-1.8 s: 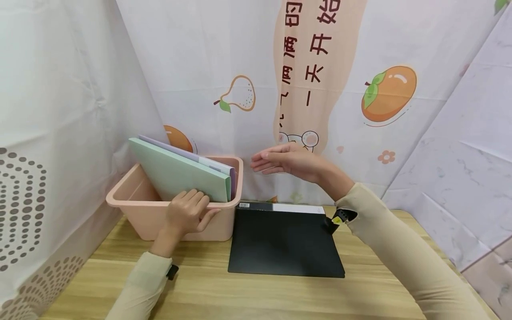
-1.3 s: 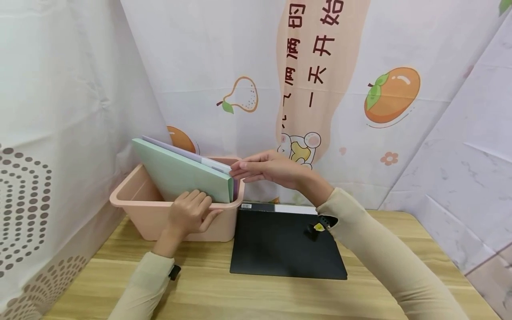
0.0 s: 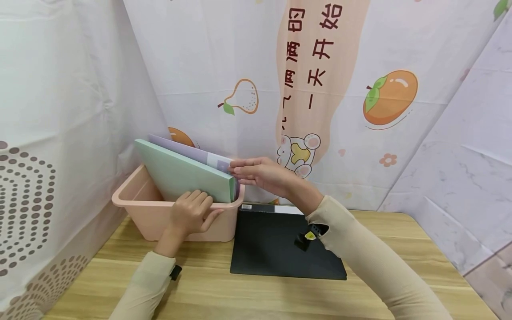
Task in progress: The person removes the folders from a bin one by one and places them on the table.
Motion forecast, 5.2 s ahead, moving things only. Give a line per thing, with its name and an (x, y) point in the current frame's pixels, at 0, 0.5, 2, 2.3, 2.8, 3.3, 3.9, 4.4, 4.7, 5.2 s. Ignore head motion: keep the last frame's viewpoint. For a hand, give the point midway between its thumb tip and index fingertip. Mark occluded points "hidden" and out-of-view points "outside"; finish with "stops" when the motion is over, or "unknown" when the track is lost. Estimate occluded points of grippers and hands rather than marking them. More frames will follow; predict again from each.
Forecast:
mint green folder: (185, 176) (185, 176) (190, 174) (190, 173) (189, 172) (187, 173) (192, 169) (197, 158) (200, 154) (201, 150)
right hand: (230, 170) (227, 174) (231, 171) (232, 169) (233, 168) (230, 176) (231, 170) (240, 155) (245, 147) (250, 145)

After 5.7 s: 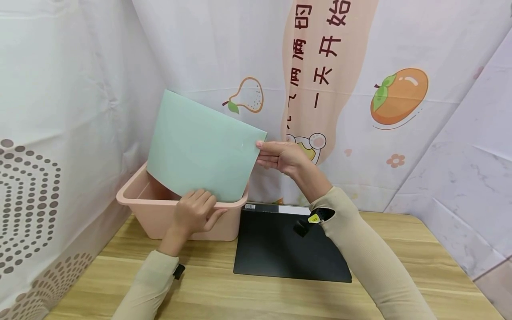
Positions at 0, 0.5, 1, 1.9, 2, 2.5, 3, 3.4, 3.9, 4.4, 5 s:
mint green folder: (206, 149) (205, 147) (204, 141) (231, 150) (233, 151) (238, 153) (240, 153) (243, 154) (245, 156) (260, 158) (284, 164)
right hand: (256, 145) (252, 139) (257, 132) (288, 116) (292, 118) (298, 125) (303, 127) (304, 127) (310, 129) (331, 137) (363, 144)

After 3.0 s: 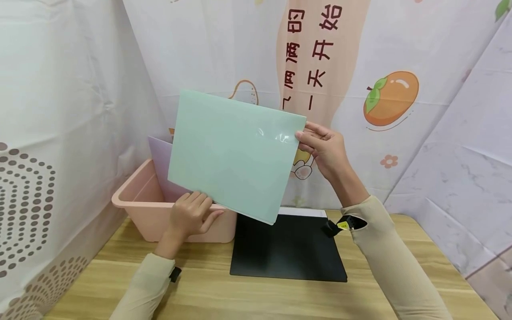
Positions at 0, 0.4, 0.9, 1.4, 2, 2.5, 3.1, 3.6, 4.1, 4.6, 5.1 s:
mint green folder: (235, 155) (238, 156) (240, 157) (255, 159) (279, 165) (290, 168) (308, 190) (311, 206) (312, 209) (307, 204) (303, 201)
right hand: (297, 128) (298, 128) (304, 131) (324, 138) (356, 145) (368, 153) (380, 164) (376, 175) (376, 182) (369, 180) (364, 171)

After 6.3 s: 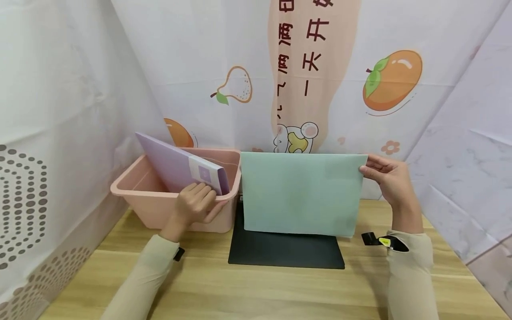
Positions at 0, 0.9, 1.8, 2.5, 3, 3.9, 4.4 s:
mint green folder: (302, 194) (303, 200) (314, 205) (310, 207) (305, 208) (299, 211) (295, 214)
right hand: (363, 163) (366, 169) (380, 175) (373, 175) (368, 175) (355, 176) (350, 178)

